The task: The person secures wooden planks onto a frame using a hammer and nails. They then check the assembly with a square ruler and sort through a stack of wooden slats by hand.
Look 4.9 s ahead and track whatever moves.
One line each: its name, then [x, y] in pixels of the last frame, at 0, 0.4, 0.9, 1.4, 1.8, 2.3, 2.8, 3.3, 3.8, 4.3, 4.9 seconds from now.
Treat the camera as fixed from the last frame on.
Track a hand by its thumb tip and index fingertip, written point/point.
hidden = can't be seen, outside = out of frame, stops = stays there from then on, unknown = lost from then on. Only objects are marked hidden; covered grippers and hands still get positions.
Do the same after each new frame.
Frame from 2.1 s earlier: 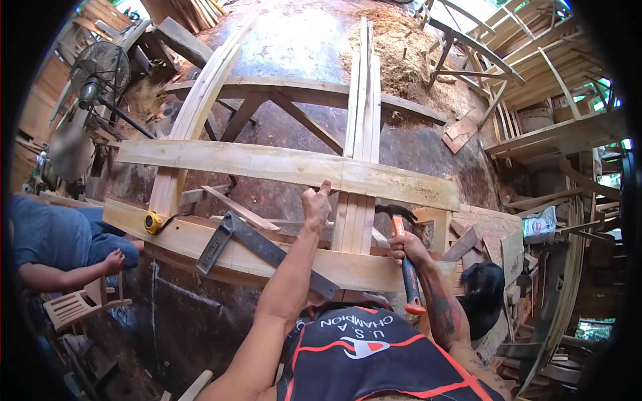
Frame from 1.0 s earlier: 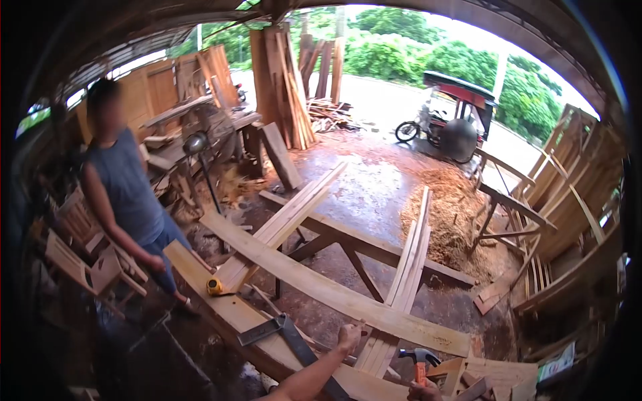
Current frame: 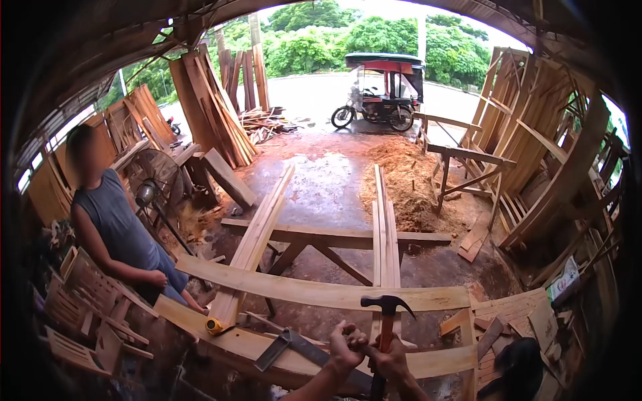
claw hammer with orange and black handle: [384, 341] [362, 339] [378, 328] [378, 324] [339, 316] [338, 311] [342, 318] [401, 331] [457, 357] [419, 308] [406, 321]
left hand: [342, 318]/[349, 326] [331, 322]/[332, 326] [341, 320]/[348, 323] [278, 315]/[270, 287] [307, 302]/[301, 286] [308, 305]/[296, 283] [318, 295]/[317, 287] [372, 301]/[375, 301] [379, 299]/[380, 300] stops
right hand: [364, 344]/[377, 340] [342, 340]/[352, 337] [359, 329]/[369, 326] [365, 313]/[367, 312] [340, 291]/[342, 294] [337, 291]/[334, 292] [343, 295]/[341, 300] [402, 306]/[397, 313] [448, 352]/[452, 354] [418, 305]/[412, 307] [401, 309]/[399, 309]

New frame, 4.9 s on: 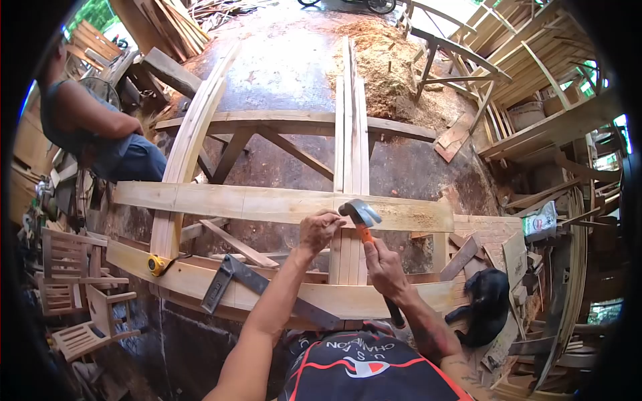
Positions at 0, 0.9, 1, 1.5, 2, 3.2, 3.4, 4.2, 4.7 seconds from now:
claw hammer with orange and black handle: [374, 256] [392, 250] [391, 251] [394, 250] [419, 293] [406, 284] [411, 285] [410, 286] [408, 267]
left hand: [342, 216]/[338, 215] [344, 192]/[328, 197] [345, 192]/[331, 197] [345, 190]/[330, 195] [342, 183]/[330, 194] stops
right hand: [368, 239]/[365, 235] [381, 256]/[387, 248] [381, 256]/[387, 247] [383, 255]/[390, 247] [421, 265]/[407, 275] [407, 253]/[393, 265] [412, 254]/[398, 267] [412, 256]/[398, 265] [401, 267]/[400, 268]

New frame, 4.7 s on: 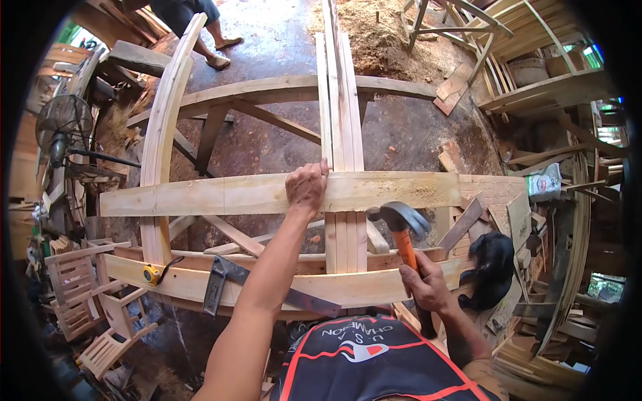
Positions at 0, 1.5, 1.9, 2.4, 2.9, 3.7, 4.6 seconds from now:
claw hammer with orange and black handle: [410, 263] [370, 244] [365, 247] [385, 268] [274, 322] [218, 328] [391, 313]
left hand: [325, 159]/[319, 172] [320, 157]/[314, 166] [320, 159]/[313, 162] [317, 159]/[316, 161] [230, 309]/[259, 300] [199, 324]/[219, 322] [309, 215]/[313, 211]
right hand: [403, 265]/[401, 263] [369, 243]/[365, 253] [364, 245]/[362, 256] [389, 266]/[378, 278] [250, 323]/[259, 317] [201, 330]/[213, 329] [366, 315]/[375, 317]

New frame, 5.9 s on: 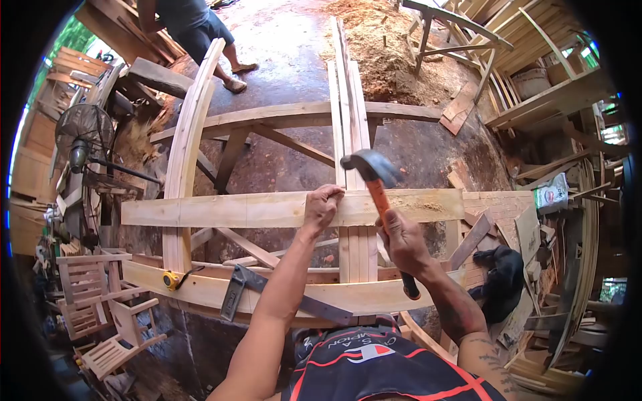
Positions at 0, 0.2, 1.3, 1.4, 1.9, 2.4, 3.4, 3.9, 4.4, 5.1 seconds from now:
claw hammer with orange and black handle: [386, 216] [383, 218] [423, 262] [420, 249] [394, 224] [402, 226] [409, 222] [403, 237] [413, 241] [394, 240]
left hand: [341, 191]/[343, 189] [339, 189]/[343, 186] [360, 134]/[325, 123] [357, 133]/[327, 128] [355, 130]/[339, 125] [353, 107]/[325, 110] [355, 114]/[338, 112] [333, 101]/[332, 105] [327, 101]/[333, 110] [327, 102]/[334, 111]
right hand: [389, 210]/[381, 228] [383, 208]/[381, 226] [431, 261]/[415, 273] [427, 247]/[412, 261] [397, 220]/[387, 240] [392, 228]/[396, 237] [402, 225]/[402, 234] [383, 239]/[381, 253] [373, 249]/[377, 249] [385, 247]/[368, 252]

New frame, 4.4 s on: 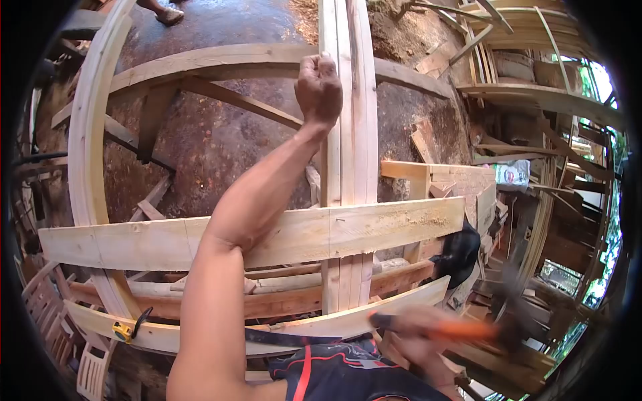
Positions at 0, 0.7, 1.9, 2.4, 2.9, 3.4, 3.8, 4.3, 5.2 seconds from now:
claw hammer with orange and black handle: [456, 329] [435, 325] [287, 368] [227, 346] [232, 344] [233, 350] [230, 361] [152, 343] [156, 319]
metal try square: [263, 338] [263, 338] [263, 338] [263, 338] [263, 338] [263, 338] [263, 338] [263, 338] [241, 326]
left hand: [325, 51]/[329, 65] [323, 52]/[328, 66] outside outside outside outside [119, 346]/[101, 331] [124, 337]/[110, 323] [75, 252]/[61, 220]
right hand: [412, 340]/[400, 315] [430, 344]/[393, 323] [285, 367]/[287, 361] [235, 349]/[236, 332] [232, 340]/[235, 334] [232, 352]/[237, 342] [229, 368]/[237, 356] [139, 338]/[152, 331] [262, 342]/[264, 324]

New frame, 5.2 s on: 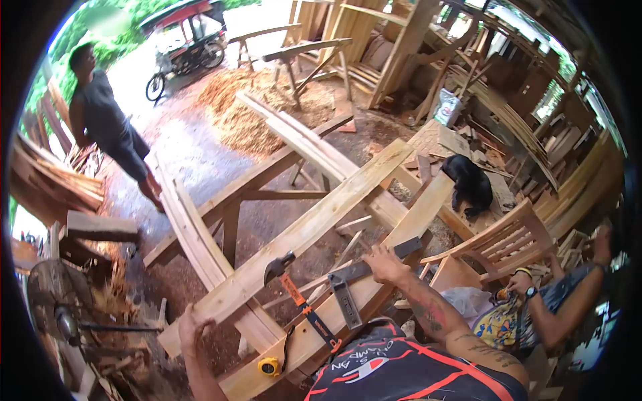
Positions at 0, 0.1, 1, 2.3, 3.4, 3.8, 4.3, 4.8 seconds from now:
metal try square: [357, 271] [355, 271] [372, 279] outside [282, 380] [232, 340] [229, 348] [238, 342]
left hand: [212, 319]/[191, 303] [212, 318]/[192, 302] [227, 350]/[214, 350] [235, 368]/[229, 370] outside outside [135, 371]/[139, 373] [148, 289]/[151, 286]
right hand: [375, 267]/[365, 253] [377, 271]/[364, 253] [387, 294]/[398, 278] outside outside [236, 364]/[247, 356] [233, 376]/[248, 372] [238, 377]/[249, 378]

